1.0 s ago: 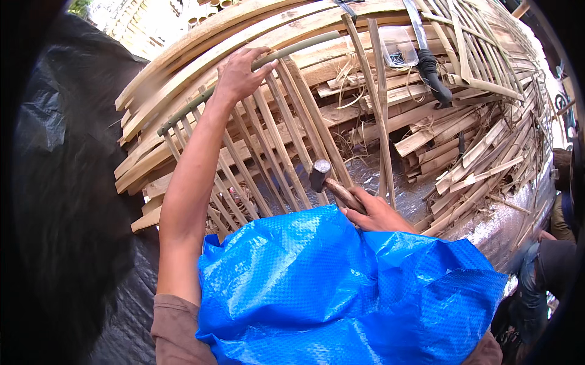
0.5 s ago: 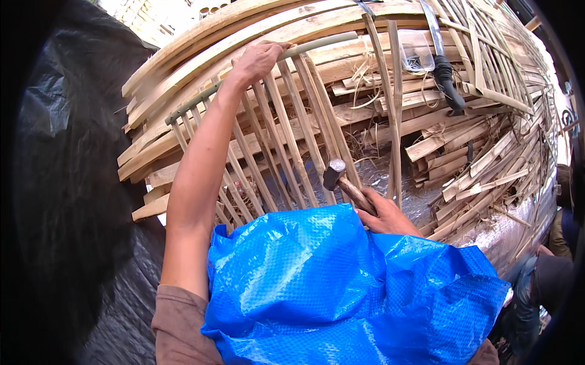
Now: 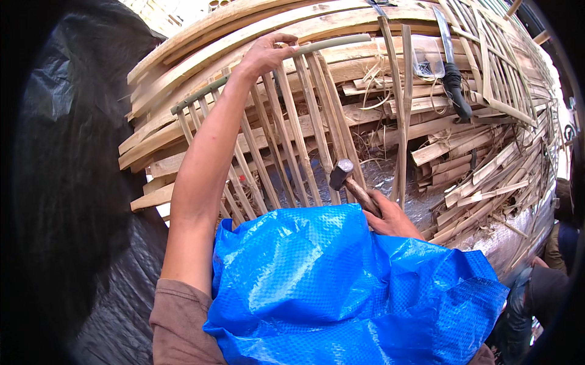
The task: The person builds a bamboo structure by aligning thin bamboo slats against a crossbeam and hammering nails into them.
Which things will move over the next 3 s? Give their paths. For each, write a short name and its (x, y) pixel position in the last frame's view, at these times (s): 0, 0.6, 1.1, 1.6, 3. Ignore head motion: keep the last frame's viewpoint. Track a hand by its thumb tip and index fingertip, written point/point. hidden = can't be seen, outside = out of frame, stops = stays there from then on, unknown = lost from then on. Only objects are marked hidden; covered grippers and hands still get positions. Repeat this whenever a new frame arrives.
small sledgehammer with wooden handle: (353, 186) (360, 178) (462, 159) (466, 163) (463, 180)
left hand: (297, 47)/(295, 41) (300, 49)/(293, 42) (307, 49)/(296, 45) (308, 49)/(298, 45) (305, 67)/(295, 50)
right hand: (358, 212)/(363, 195) (362, 204)/(367, 187) (449, 170)/(457, 162) (461, 169)/(468, 161) (424, 67)/(418, 65)

